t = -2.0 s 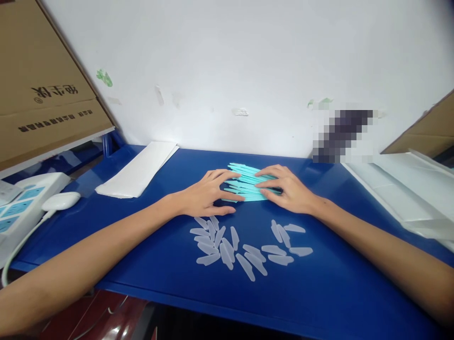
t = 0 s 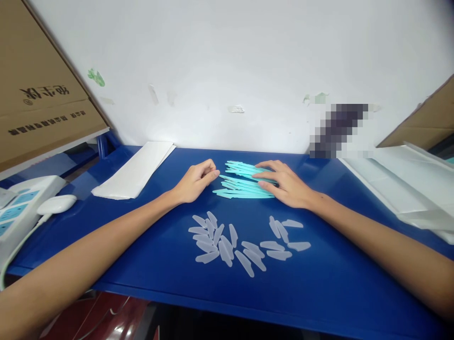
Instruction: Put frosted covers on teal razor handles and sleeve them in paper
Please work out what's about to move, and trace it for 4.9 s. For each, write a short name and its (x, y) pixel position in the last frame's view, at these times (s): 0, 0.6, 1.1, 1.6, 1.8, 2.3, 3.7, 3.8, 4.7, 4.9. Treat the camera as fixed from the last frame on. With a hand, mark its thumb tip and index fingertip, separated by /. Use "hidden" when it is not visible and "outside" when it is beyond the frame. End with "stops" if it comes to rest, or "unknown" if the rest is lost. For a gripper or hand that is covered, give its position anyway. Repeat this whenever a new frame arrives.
left hand: (221, 171)/(211, 178) (226, 184)/(230, 176) (229, 191)/(239, 178) (227, 183)/(233, 170) (224, 179)/(229, 171) (222, 179)/(227, 176) (229, 202)/(235, 197) (229, 203)/(236, 196) (229, 199)/(237, 192) (228, 200)/(236, 191)
right hand: (260, 183)/(251, 179) (258, 186)/(250, 183) (258, 185)/(248, 176) (263, 175)/(254, 171) (261, 181)/(255, 180) (263, 180)/(261, 177) (258, 188)/(250, 181) stops

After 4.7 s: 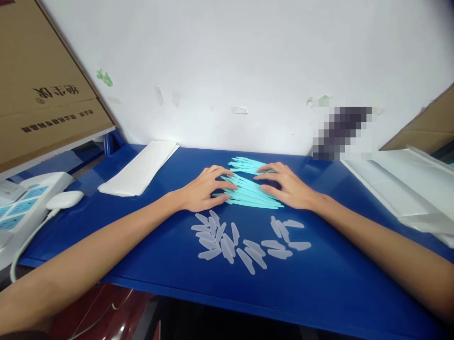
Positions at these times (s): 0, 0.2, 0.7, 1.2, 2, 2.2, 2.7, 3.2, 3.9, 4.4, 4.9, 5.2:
teal razor handle: hidden hidden hidden hidden hidden hidden (253, 184) (255, 184) (269, 154) (261, 163) (254, 172) (253, 171)
frosted razor cover: (214, 217) (214, 217) (214, 217) (214, 217) (214, 217) (214, 217) (216, 215) (222, 199) (258, 179) (257, 180) (228, 169) (227, 167)
left hand: (231, 198)/(239, 192) (231, 200)/(238, 191) (229, 198)/(239, 192) (231, 195)/(237, 185) (226, 193)/(219, 200) (229, 233)/(220, 221) (228, 224)/(219, 221) (225, 203)/(222, 204) (220, 177)/(222, 178) (256, 181)/(249, 181) (225, 170)/(223, 171) (224, 169)/(223, 170)
right hand: (260, 188)/(252, 181) (260, 187)/(252, 181) (259, 188)/(252, 181) (259, 189)/(252, 182) (266, 183)/(271, 192) (264, 184)/(268, 190) (262, 185)/(266, 189) (262, 186)/(263, 188) (279, 170)/(281, 175) unknown

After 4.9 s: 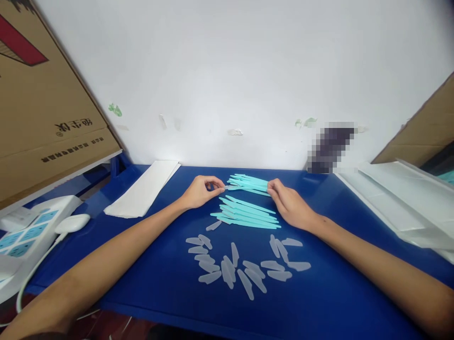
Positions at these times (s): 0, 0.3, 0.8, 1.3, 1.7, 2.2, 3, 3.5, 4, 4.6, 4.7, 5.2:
frosted razor cover: (214, 226) (214, 226) (214, 226) (214, 226) (214, 226) (214, 226) (211, 218) (212, 185) (224, 196) (224, 190) (224, 190) (222, 187)
left hand: (224, 189)/(223, 189) (223, 188)/(223, 188) (221, 184)/(221, 184) (223, 187)/(224, 187) (228, 191)/(231, 190) (222, 191)/(228, 193) (212, 227)/(204, 225) (216, 185)/(212, 186) (222, 196)/(221, 197) (221, 192)/(222, 192) (221, 192)/(222, 192) (219, 188)/(221, 188)
right hand: (270, 190)/(272, 194) (269, 191)/(271, 195) (270, 191)/(271, 194) (270, 192)/(269, 195) (266, 196)/(267, 198) (264, 199)/(264, 204) (259, 207)/(262, 210) (261, 203)/(266, 207) (259, 202)/(265, 206) (265, 198)/(267, 201) stops

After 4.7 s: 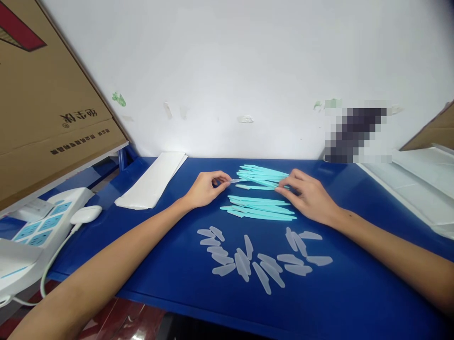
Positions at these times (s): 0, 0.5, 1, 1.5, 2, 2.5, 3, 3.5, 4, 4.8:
teal razor handle: hidden hidden hidden hidden (262, 196) (260, 194) (260, 193) (259, 187) (260, 186) (258, 190)
frosted razor cover: (234, 180) (232, 177) (241, 187) (243, 187) (243, 187) (243, 187) hidden hidden hidden hidden
frosted razor cover: (248, 246) (248, 246) (248, 246) (248, 246) (248, 246) (251, 250) (243, 204) (235, 181) (231, 179) (241, 188)
left hand: (231, 183)/(232, 183) (228, 178)/(230, 179) (234, 187)/(240, 186) (237, 189)/(241, 187) (251, 229)/(253, 225) (250, 254)/(257, 247) (248, 208)/(245, 209) (229, 181)/(232, 182) (228, 177)/(229, 179) (236, 185)/(239, 186)
right hand: (279, 189)/(279, 191) (279, 189)/(279, 191) (279, 191)/(277, 192) (278, 192)/(278, 192) (278, 198)/(276, 199) (276, 199)/(276, 203) (275, 202)/(277, 203) (277, 191)/(281, 194) (279, 188)/(281, 192) (274, 200)/(276, 201)

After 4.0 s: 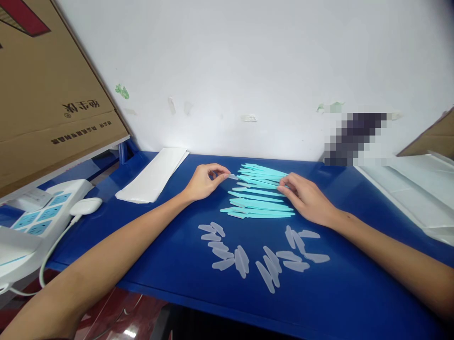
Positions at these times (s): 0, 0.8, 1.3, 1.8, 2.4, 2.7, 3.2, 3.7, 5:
teal razor handle: hidden hidden (260, 195) (265, 185) (262, 182) (262, 183) (261, 184) (262, 184) (260, 191)
frosted razor cover: (233, 177) (242, 185) hidden hidden hidden hidden hidden hidden hidden
frosted razor cover: (272, 259) (272, 259) (272, 259) (262, 196) (236, 170) (234, 170) (233, 170) (233, 170) (241, 187)
left hand: (230, 174)/(231, 176) (238, 182)/(241, 184) (268, 253)/(271, 247) (259, 201)/(256, 202) (233, 170)/(233, 169) (230, 168)/(232, 167) (231, 168)/(231, 167) (230, 168)/(231, 167) (244, 190)/(245, 192)
right hand: (280, 187)/(282, 191) (275, 198)/(276, 200) (272, 198)/(279, 202) (281, 190)/(284, 196) (282, 189)/(282, 192) (281, 190)/(282, 193) (280, 190)/(282, 194) (281, 189)/(282, 194) (276, 202)/(280, 204)

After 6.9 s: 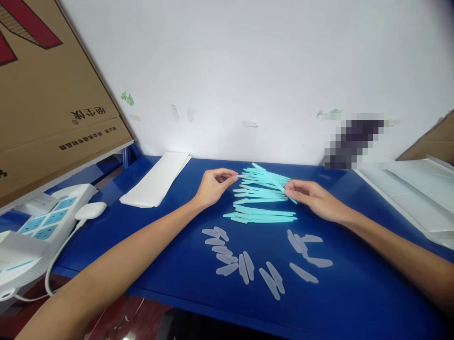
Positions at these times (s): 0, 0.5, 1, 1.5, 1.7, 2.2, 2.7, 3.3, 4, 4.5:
teal razor handle: (273, 182) (270, 191) (267, 194) (265, 194) (266, 196) hidden hidden hidden hidden hidden
teal razor handle: hidden hidden hidden hidden hidden (268, 193) (278, 172) (268, 192) stops
frosted razor cover: (240, 177) (241, 175) (249, 192) (247, 192) hidden hidden hidden hidden hidden hidden
frosted razor cover: (304, 274) (304, 274) (304, 274) (304, 274) (304, 274) (305, 274) (265, 205) (241, 187) (244, 186) (245, 188)
left hand: (238, 177)/(238, 175) (239, 178)/(237, 175) (247, 193)/(247, 192) (244, 189)/(243, 193) (251, 204)/(250, 207) (302, 278)/(293, 264) (258, 206)/(254, 206) (235, 183)/(232, 188) (240, 184)/(238, 189) (241, 187)/(237, 191)
right hand: (284, 191)/(292, 200) (284, 201)/(291, 207) (280, 201)/(287, 206) (285, 193)/(291, 196) (280, 211)/(286, 209) (285, 201)/(291, 204) (293, 183)/(298, 189) (289, 197)/(293, 200) (282, 197)/(287, 201) (285, 191)/(288, 196)

